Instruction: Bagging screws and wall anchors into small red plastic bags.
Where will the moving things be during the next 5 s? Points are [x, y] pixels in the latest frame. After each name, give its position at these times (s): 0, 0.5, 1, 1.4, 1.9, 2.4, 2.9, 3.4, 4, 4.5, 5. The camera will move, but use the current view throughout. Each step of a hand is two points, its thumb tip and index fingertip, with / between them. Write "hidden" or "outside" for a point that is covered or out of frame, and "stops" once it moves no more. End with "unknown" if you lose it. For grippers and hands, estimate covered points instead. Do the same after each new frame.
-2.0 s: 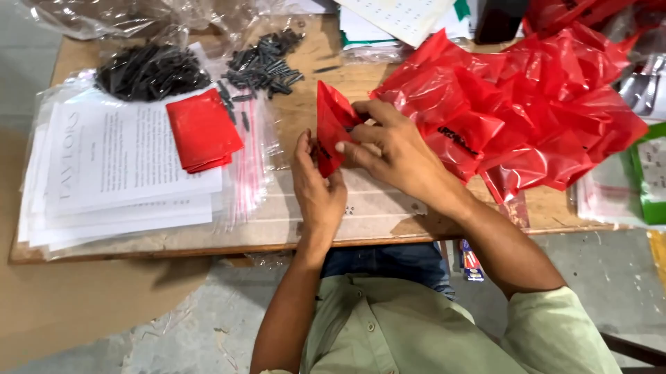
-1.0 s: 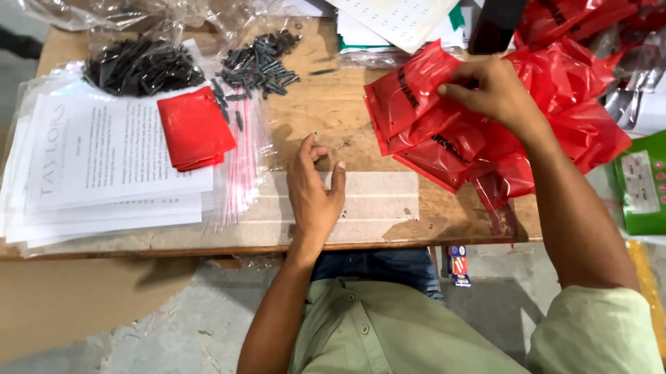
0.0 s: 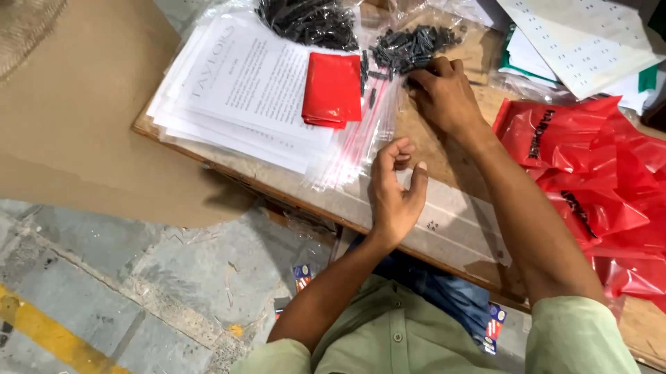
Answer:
bunch of gray wall anchors: [418, 79] [428, 161] [437, 165] [436, 163] [437, 167] [433, 168] [433, 173] [425, 174] [458, 214] stops
left hand: [423, 164]/[407, 140] [435, 163]/[430, 121] [420, 162]/[438, 132] [416, 160]/[441, 128] [403, 166]/[435, 128] [417, 169]/[441, 135] [407, 159]/[431, 133] [403, 157]/[424, 131] [389, 150]/[403, 128] stops
right hand: [415, 96]/[411, 69] [440, 177]/[434, 151] [465, 164]/[461, 152] [456, 175]/[456, 156] [468, 183]/[457, 159] [465, 169]/[460, 158] [455, 184]/[452, 140] [452, 206]/[424, 189] [452, 104]/[441, 80] [428, 81]/[421, 65] [441, 95]/[431, 75]

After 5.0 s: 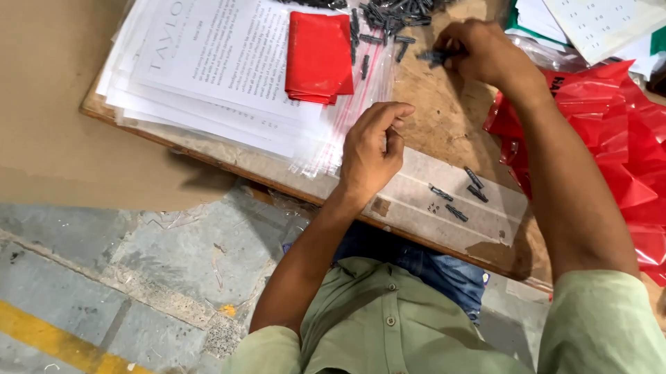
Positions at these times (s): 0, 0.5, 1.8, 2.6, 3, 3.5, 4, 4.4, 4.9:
bunch of gray wall anchors: [460, 194] [460, 194] [460, 194] [473, 187] [453, 188] [443, 179] [465, 186] stops
left hand: [392, 131]/[409, 107] [427, 143]/[433, 112] [430, 140]/[432, 115] [427, 140]/[426, 116] [422, 139]/[421, 114] [420, 142]/[420, 118] stops
right hand: [449, 62]/[438, 39] [453, 133]/[434, 102] [450, 139]/[438, 116] [505, 184]/[497, 152] [442, 218]/[435, 181] [448, 203]/[433, 182] [436, 97]/[426, 62] [405, 66]/[390, 42] [431, 87]/[412, 50]

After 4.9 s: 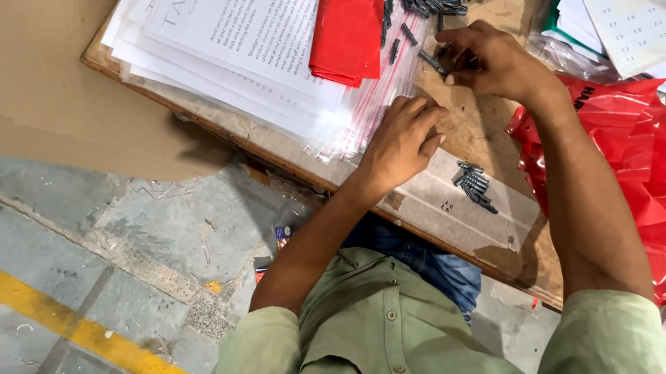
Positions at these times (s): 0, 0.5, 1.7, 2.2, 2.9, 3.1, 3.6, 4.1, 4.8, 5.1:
bunch of gray wall anchors: [473, 185] [473, 185] [473, 185] [473, 185] [473, 185] [473, 185] [473, 185] [473, 185] [461, 165] [479, 165]
right hand: [454, 80]/[440, 38] [432, 46]/[424, 24] [461, 96]/[426, 76] [488, 127]/[446, 101] [488, 173]/[468, 148] [490, 177]/[468, 153] [437, 67]/[418, 49] [456, 100]/[449, 89] [454, 184]/[462, 161] [453, 170]/[467, 164]

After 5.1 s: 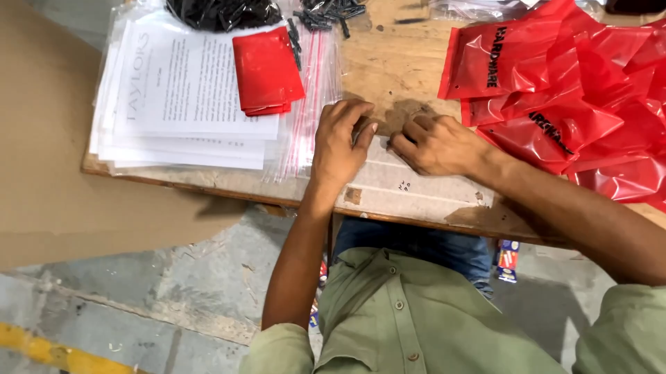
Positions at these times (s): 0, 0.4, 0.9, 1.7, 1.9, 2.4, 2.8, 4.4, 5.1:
red plastic hardware bag: [267, 69] [267, 69] [267, 69] [267, 69] [265, 59] [214, 34] [191, 69] stops
bunch of gray wall anchors: [424, 137] [447, 128] [477, 116] [466, 120] [466, 121] [464, 119] [465, 120] hidden [448, 98]
left hand: [373, 125]/[370, 105] [374, 126]/[371, 105] [370, 119]/[366, 102] [254, 70]/[252, 76] [239, 59]/[238, 64] [228, 63]/[203, 41] [365, 343]/[389, 309] [343, 244]/[344, 233] [336, 264]/[340, 248]
right hand: [398, 152]/[408, 141] [428, 91]/[425, 97] [488, 83]/[477, 86] [469, 88]/[462, 95] stops

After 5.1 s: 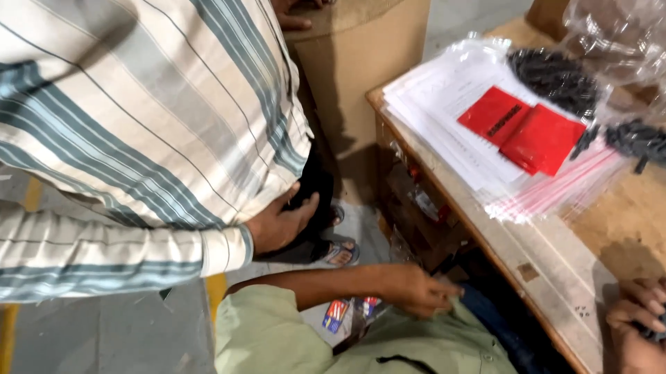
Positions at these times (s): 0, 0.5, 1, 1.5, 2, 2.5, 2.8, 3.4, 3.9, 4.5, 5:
red plastic hardware bag: [494, 117] [494, 117] [494, 117] [494, 117] [494, 117] [489, 132] [480, 115] [597, 169] [616, 273] [630, 253] [631, 271]
bunch of gray wall anchors: [656, 324] outside outside outside [658, 334] [661, 337] [661, 334] [648, 341] outside outside outside
small red and white matchbox: hidden [390, 183] [362, 175] hidden hidden hidden hidden hidden hidden hidden hidden
left hand: [429, 316]/[443, 311] [386, 199]/[376, 169] [350, 169]/[368, 174] [396, 209]/[408, 188] [506, 205]/[512, 189] [484, 136]/[466, 118] [476, 105]/[473, 104] [597, 198]/[599, 158] [623, 298]/[618, 282] [616, 264]/[649, 232] [623, 320]/[628, 283]
right hand: outside outside outside outside/[656, 299] outside/[662, 313] outside/[661, 313] outside/[661, 316] outside/[654, 315] outside outside outside

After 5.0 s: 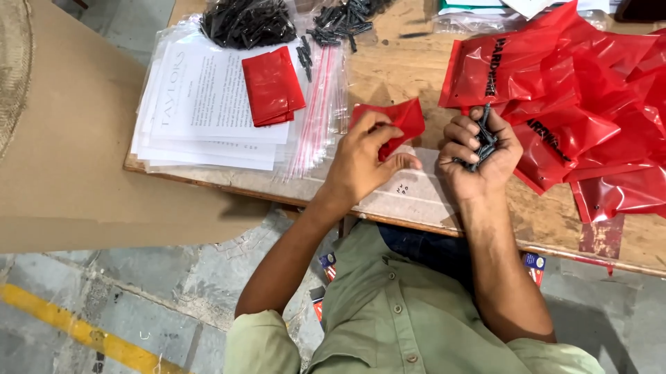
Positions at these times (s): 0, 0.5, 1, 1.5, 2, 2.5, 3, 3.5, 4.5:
red plastic hardware bag: [393, 124] [393, 130] [376, 135] [373, 132] [373, 132] [386, 131] [410, 111] [486, 67] [437, 87]
bunch of gray wall anchors: [481, 143] [480, 119] [457, 114] [442, 114] [426, 124] hidden hidden hidden hidden
left hand: [418, 164]/[399, 133] [405, 160]/[407, 138] [420, 165]/[407, 133] [412, 156]/[405, 129] [413, 154]/[406, 126] [415, 154]/[404, 119] [421, 130]/[412, 100] [424, 131]/[417, 104] [347, 144]/[340, 136]
right hand: [495, 111]/[483, 118] [494, 83]/[481, 87] [476, 80]/[459, 86] [460, 92]/[445, 87] [458, 87]/[433, 92] [464, 82]/[422, 83] [427, 175]/[451, 105] [470, 100]/[528, 59] [341, 88]/[329, 54]

